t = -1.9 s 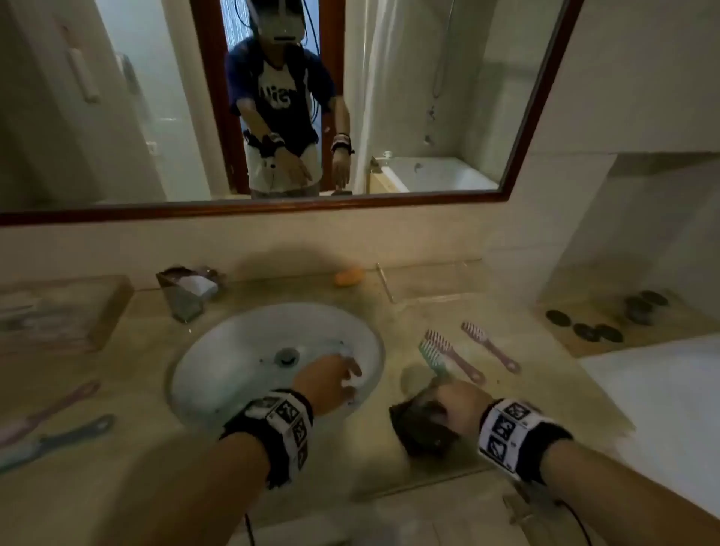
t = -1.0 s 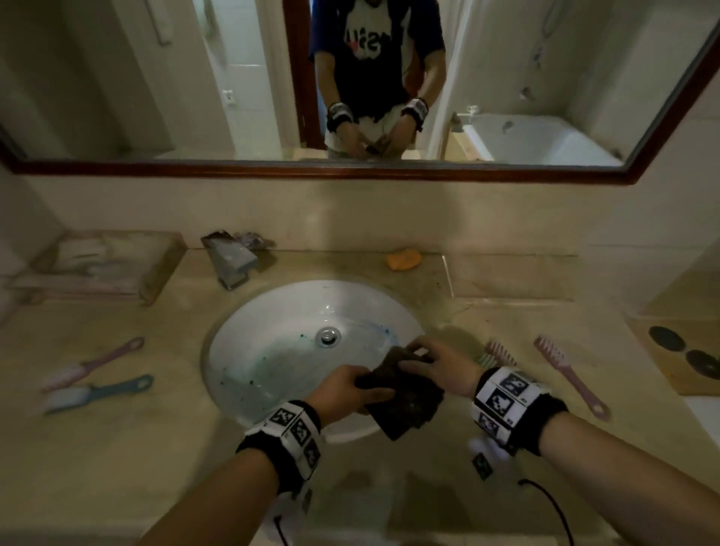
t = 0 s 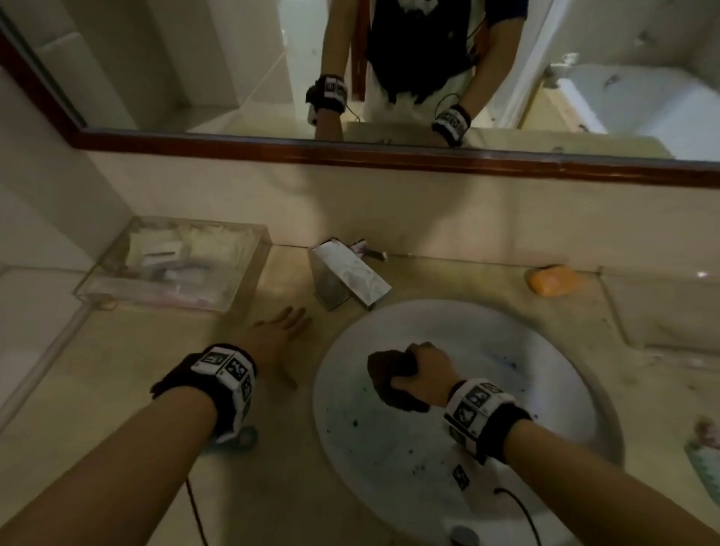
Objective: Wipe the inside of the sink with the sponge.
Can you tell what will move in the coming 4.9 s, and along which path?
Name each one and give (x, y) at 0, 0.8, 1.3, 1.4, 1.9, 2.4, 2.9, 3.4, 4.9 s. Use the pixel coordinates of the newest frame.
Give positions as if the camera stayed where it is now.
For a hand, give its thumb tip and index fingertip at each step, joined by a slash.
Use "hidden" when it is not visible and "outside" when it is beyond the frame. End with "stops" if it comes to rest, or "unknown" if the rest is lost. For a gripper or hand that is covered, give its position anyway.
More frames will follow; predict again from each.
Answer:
dark scouring sponge: (394, 378) (329, 382) (349, 377) (339, 416) (343, 370) (378, 357) (332, 400) (332, 383) (347, 385)
left hand: (299, 384)/(312, 312) (314, 402)/(328, 316) stops
right hand: (388, 378)/(404, 369) (321, 377)/(336, 358) (358, 376)/(362, 368) (343, 407)/(347, 400) (332, 371)/(351, 355) (372, 362)/(380, 346) (335, 416)/(329, 387) (337, 392)/(333, 369) (346, 390)/(349, 370)

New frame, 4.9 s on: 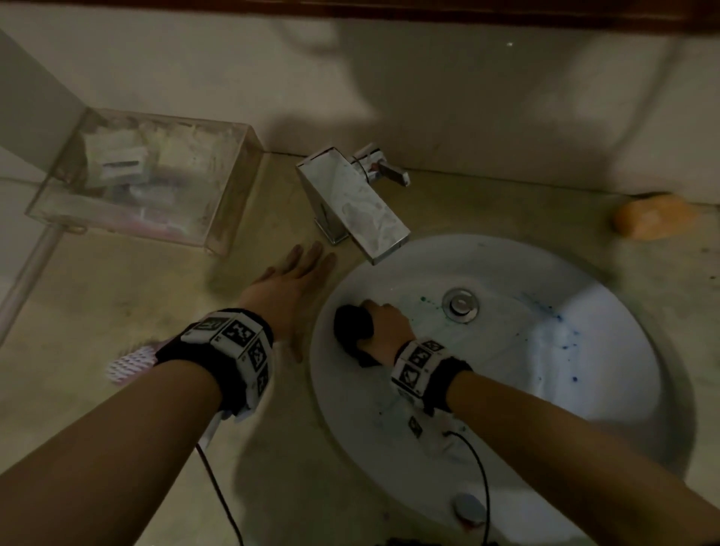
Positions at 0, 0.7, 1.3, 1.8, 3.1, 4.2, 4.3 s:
dark scouring sponge: (353, 331) (350, 316) (390, 299) (404, 289) (403, 288) (352, 390) (349, 401)
right hand: (350, 339)/(357, 313) (347, 312)/(360, 301) (386, 299)/(395, 284) (410, 291)/(413, 280) (409, 297)/(411, 270) (344, 391)/(360, 383) (341, 406)/(346, 392)

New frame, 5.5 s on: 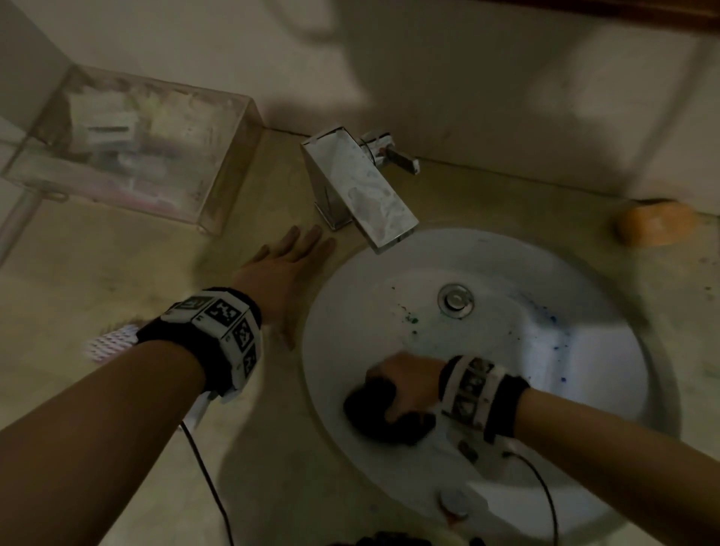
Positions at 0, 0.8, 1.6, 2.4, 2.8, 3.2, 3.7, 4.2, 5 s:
dark scouring sponge: (380, 413) (340, 331) (479, 272) (430, 274) (405, 313) (372, 412) (416, 330) (400, 346) (431, 355)
right hand: (380, 417)/(375, 395) (331, 333)/(345, 306) (482, 284)/(501, 267) (442, 283)/(440, 256) (403, 319)/(402, 298) (392, 417)/(370, 381) (422, 335)/(422, 305) (413, 360)/(405, 317) (441, 368)/(432, 329)

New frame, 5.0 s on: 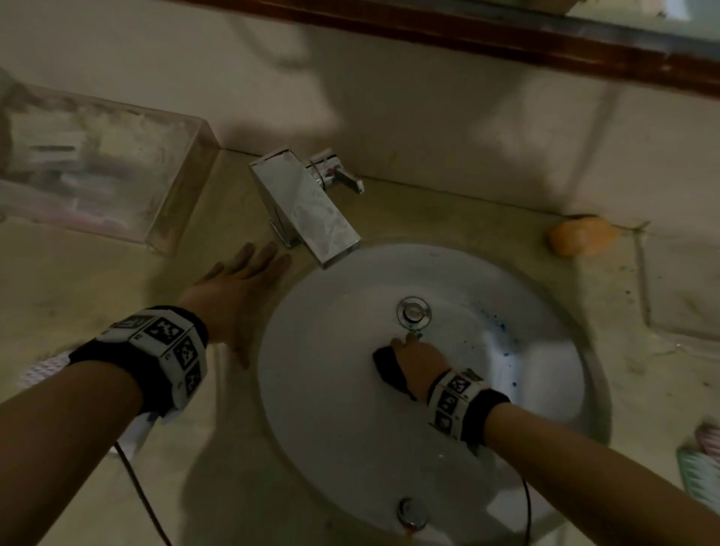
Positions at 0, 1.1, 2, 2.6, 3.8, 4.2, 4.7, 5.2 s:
dark scouring sponge: (390, 367) (466, 338) (462, 280) (512, 354) (482, 333) (519, 341) (496, 422) (518, 376)
left hand: (258, 373)/(284, 254) (434, 329)/(428, 327) (463, 280)/(451, 288) (504, 394)/(505, 374) (475, 321)/(468, 328) (506, 340)/(505, 342) (503, 411)/(487, 411) (511, 394)/(505, 395)
right hand: (400, 379)/(391, 341) (468, 341)/(467, 319) (605, 399)/(597, 321) (605, 391)/(597, 321) (605, 390)/(595, 324) (590, 385)/(589, 326) (587, 381)/(589, 326) (583, 388)/(585, 326)

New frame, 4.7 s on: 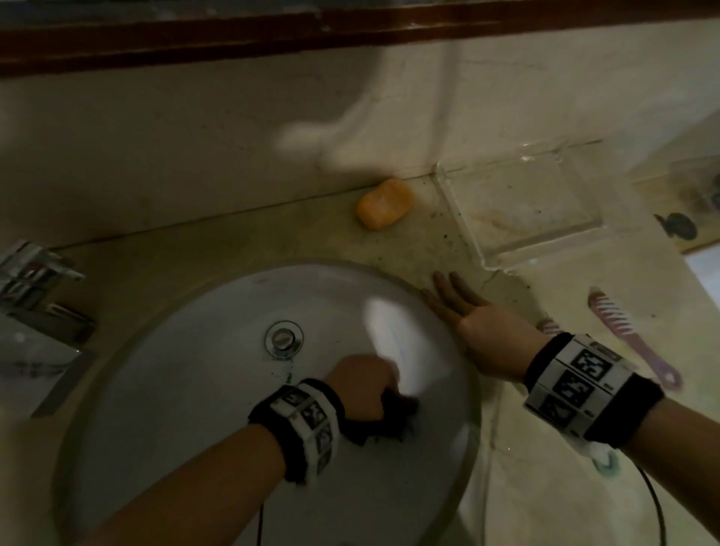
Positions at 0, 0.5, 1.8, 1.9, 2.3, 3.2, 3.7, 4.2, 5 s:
dark scouring sponge: (388, 417) (398, 354) (388, 468) (385, 466) (321, 369) (300, 377) (264, 412) (272, 447) outside
left hand: (391, 402)/(377, 411) (397, 376)/(394, 378) (344, 500)/(346, 505) (334, 507)/(336, 508) (294, 416)/(300, 409) (280, 429)/(293, 425) (272, 487)/(274, 445) (255, 438)/(276, 423) (67, 541)/(24, 408)
right hand: (440, 341)/(424, 286) (443, 345)/(423, 286) (452, 347)/(420, 283) (452, 347)/(420, 283) (451, 352)/(421, 283) (455, 356)/(421, 283) (439, 384)/(424, 285) (299, 491)/(261, 385) outside/(244, 540)

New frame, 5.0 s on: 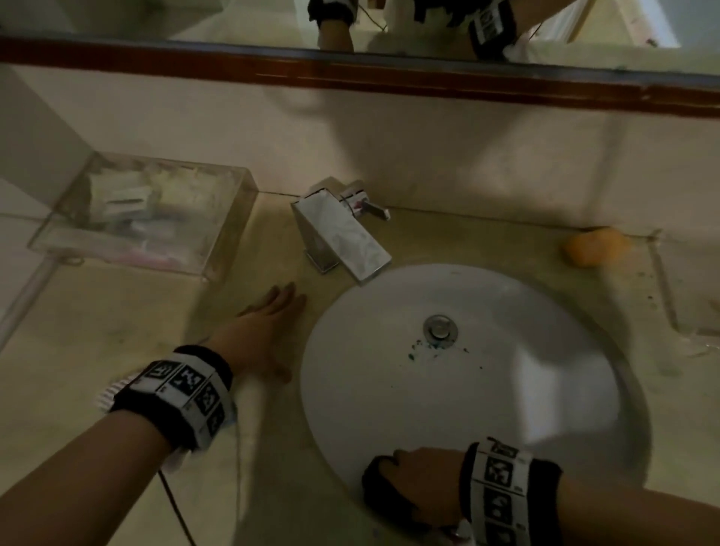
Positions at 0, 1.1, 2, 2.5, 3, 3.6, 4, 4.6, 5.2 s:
dark scouring sponge: (388, 493) (359, 389) (388, 451) (406, 427) (433, 337) (452, 378) (512, 363) (494, 383) (434, 481)
left hand: (293, 379)/(298, 288) (304, 384)/(293, 283) (299, 381)/(292, 284) (301, 379)/(293, 283) (297, 379)/(292, 282) (300, 379)/(296, 286) (300, 379)/(300, 284) (305, 384)/(285, 281) (305, 380)/(296, 283)
right hand: (400, 500)/(381, 457) (358, 383)/(356, 366) (387, 459)/(380, 442) (404, 430)/(401, 424) (425, 335)/(431, 338) (443, 385)/(443, 383) (504, 365)/(514, 346) (483, 357)/(490, 355) (415, 458)/(404, 440)

